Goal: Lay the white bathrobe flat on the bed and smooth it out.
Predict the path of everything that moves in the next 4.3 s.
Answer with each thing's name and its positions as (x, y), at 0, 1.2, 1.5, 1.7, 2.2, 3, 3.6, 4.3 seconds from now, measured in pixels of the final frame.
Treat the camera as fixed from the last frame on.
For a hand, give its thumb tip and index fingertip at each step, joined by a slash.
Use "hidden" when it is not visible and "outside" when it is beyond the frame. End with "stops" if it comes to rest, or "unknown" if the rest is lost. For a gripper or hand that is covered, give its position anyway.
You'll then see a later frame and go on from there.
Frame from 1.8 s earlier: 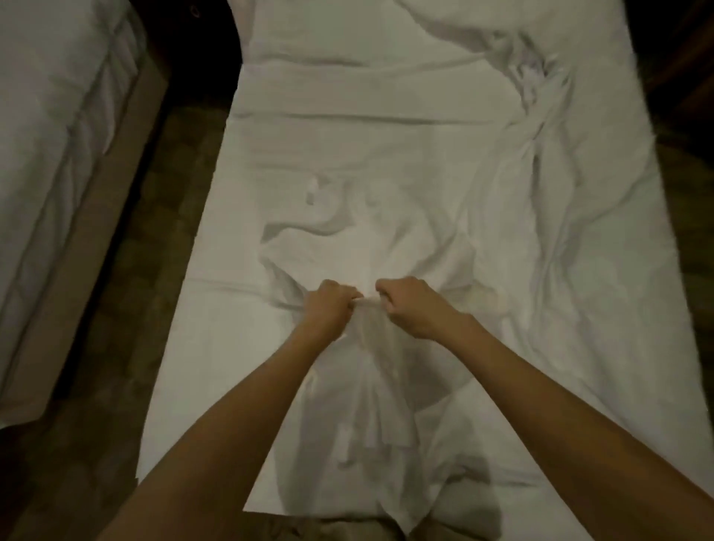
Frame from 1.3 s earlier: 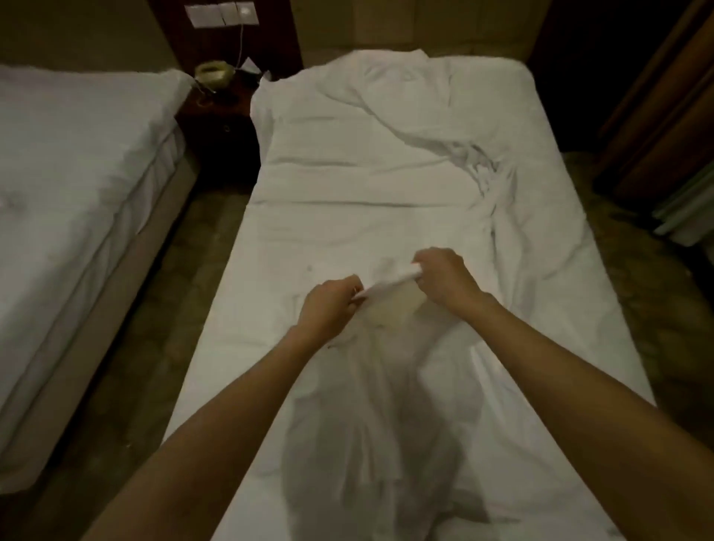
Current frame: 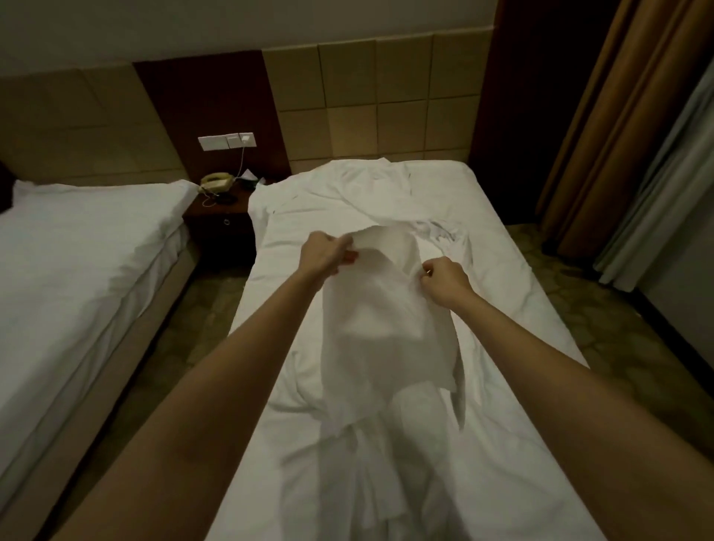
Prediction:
white bathrobe: (385, 340) (396, 340) (408, 315) (396, 282) (394, 319) (394, 424) (422, 412) (486, 416)
left hand: (349, 241)/(351, 252) (384, 241)/(380, 241) (346, 210)/(337, 218) (321, 176)/(312, 182) (331, 258)/(320, 263) (360, 474)/(352, 459) (458, 431)/(442, 423) (556, 402)/(546, 405)
right hand: (433, 280)/(425, 287) (446, 304)/(450, 301) (462, 221)/(462, 230) (441, 171)/(441, 175) (413, 242)/(407, 241) (404, 491)/(410, 486) (465, 439)/(464, 436) (565, 436)/(555, 436)

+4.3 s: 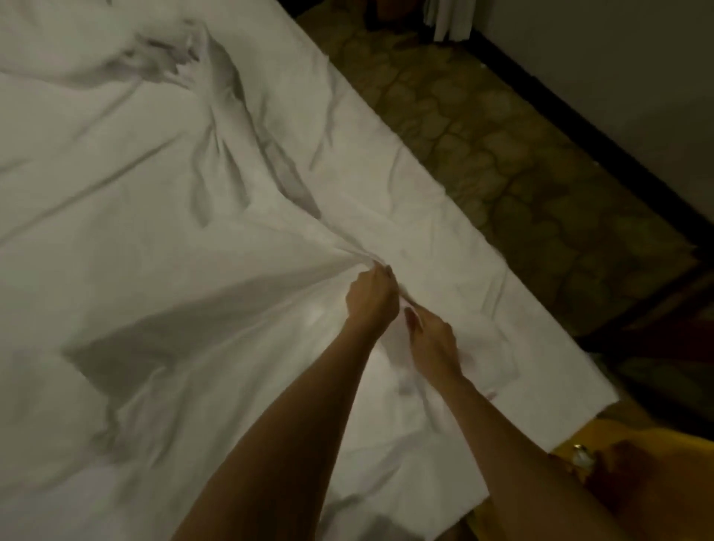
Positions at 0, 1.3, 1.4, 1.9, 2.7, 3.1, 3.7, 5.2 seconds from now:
white bathrobe: (301, 346) (309, 332) (309, 332) (318, 295) (325, 287) (325, 303) (362, 311) (189, 395)
left hand: (385, 269)/(379, 275) (279, 236)/(285, 228) (266, 227)/(267, 217) (313, 178)/(312, 183) (401, 221)/(392, 198) (448, 309)/(452, 285) (500, 301)/(502, 301) (172, 494)/(190, 495)
right hand: (409, 308)/(402, 308) (344, 232)/(351, 211) (321, 214)/(334, 189) (345, 168)/(346, 177) (406, 215)/(407, 195) (453, 300)/(458, 286) (533, 357)/(539, 363) (169, 514)/(186, 481)

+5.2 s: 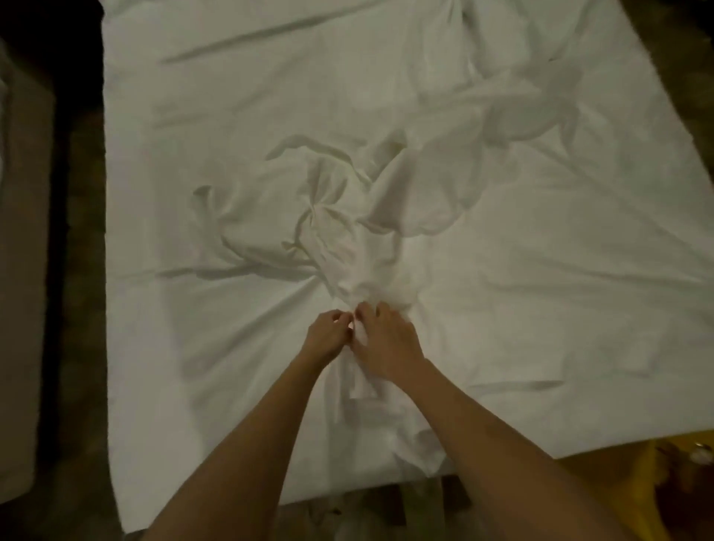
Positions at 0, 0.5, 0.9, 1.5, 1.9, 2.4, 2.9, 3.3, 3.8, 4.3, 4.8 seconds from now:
white bathrobe: (363, 245) (402, 254) (445, 259) (452, 257) (408, 248) (320, 272) (313, 269) (349, 243) (370, 224) (381, 229) (324, 231)
left hand: (347, 317)/(356, 326) (428, 300)/(432, 297) (508, 320)/(494, 328) (502, 294)/(501, 303) (372, 272)/(379, 284) (213, 332)/(212, 344) (264, 243)/(274, 248) (322, 222)/(311, 224) (357, 179)/(359, 188) (381, 209)/(396, 191) (228, 134)/(232, 156)
right hand: (348, 330)/(360, 311) (493, 251)/(502, 246) (606, 277)/(596, 270) (499, 327)/(514, 309) (398, 344)/(395, 346) (209, 399)/(208, 401) (262, 234)/(264, 242) (349, 172)/(356, 165) (426, 179)/(420, 170) (396, 191)/(411, 187) (273, 120)/(283, 85)

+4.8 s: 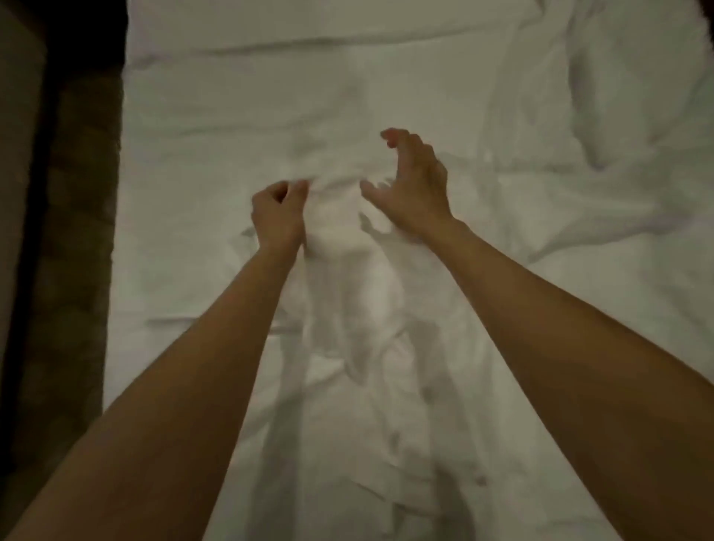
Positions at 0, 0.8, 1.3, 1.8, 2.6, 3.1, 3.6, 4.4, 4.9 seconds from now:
white bathrobe: (402, 312) (395, 291) (435, 344) (444, 363) (442, 379) (558, 414) (679, 368) (654, 356) (639, 332)
left hand: (305, 183)/(305, 211) (291, 276)/(295, 281) (297, 401)/(286, 388) (266, 498)/(241, 510) (291, 429)/(286, 442) (540, 341)/(549, 356) outside outside (710, 358)/(709, 362)
right hand: (366, 178)/(383, 135) (297, 247)/(294, 228) (296, 481)/(315, 434) (286, 522)/(293, 535) (262, 523)/(275, 533) (591, 436)/(582, 478) outside outside outside

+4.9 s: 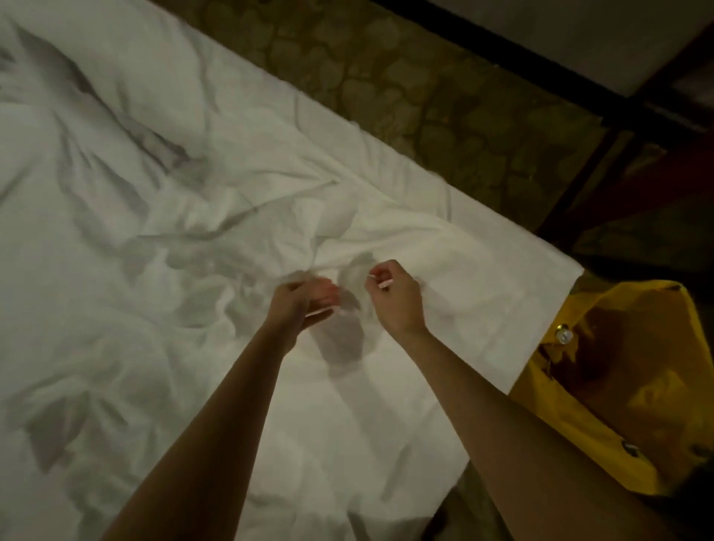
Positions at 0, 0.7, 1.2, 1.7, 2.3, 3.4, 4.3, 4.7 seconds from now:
white bathrobe: (257, 323) (257, 279) (276, 255) (282, 261) (254, 304) (271, 320) (285, 349) (293, 366)
left hand: (324, 286)/(334, 284) (227, 174)/(212, 170) (221, 148)/(222, 151) (186, 176)/(186, 175) (108, 250)/(103, 258) (246, 357)/(254, 362) (362, 503)/(362, 508) outside
right hand: (366, 280)/(370, 276) (268, 134)/(283, 134) (259, 117)/(255, 123) (253, 126)/(255, 107) (127, 231)/(120, 222) (243, 344)/(229, 328) (375, 431)/(384, 440) (418, 405)/(434, 409)

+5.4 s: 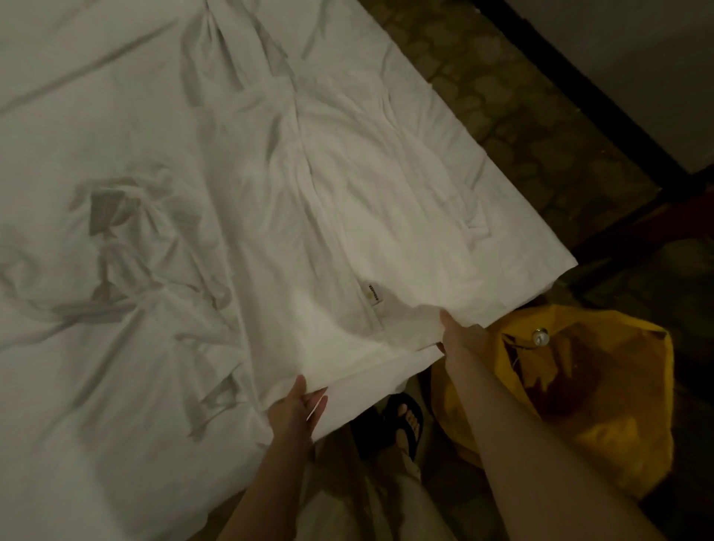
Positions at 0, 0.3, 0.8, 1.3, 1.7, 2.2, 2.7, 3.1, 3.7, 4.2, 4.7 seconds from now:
white bathrobe: (312, 245) (313, 216) (276, 184) (296, 157) (301, 163) (298, 162) (298, 166) (300, 164) (291, 155) (287, 168) (277, 176)
left hand: (306, 378)/(309, 381) (250, 313)/(256, 319) (175, 145)/(201, 144) (199, 91)/(220, 101) (200, 130)/(188, 134) (186, 122)/(187, 129) (185, 112)/(183, 127) (218, 166)/(219, 184) (189, 163)/(198, 179) (221, 195)/(217, 206) (227, 233)/(227, 237)
right hand: (440, 304)/(455, 322) (453, 240)/(459, 246) (376, 89)/(356, 97) (361, 46)/(349, 54) (350, 91)/(347, 76) (319, 81)/(324, 81) (337, 65)/(338, 65) (346, 109)/(355, 85) (372, 108)/(385, 111) (311, 188)/(303, 213) (288, 188)/(294, 200)

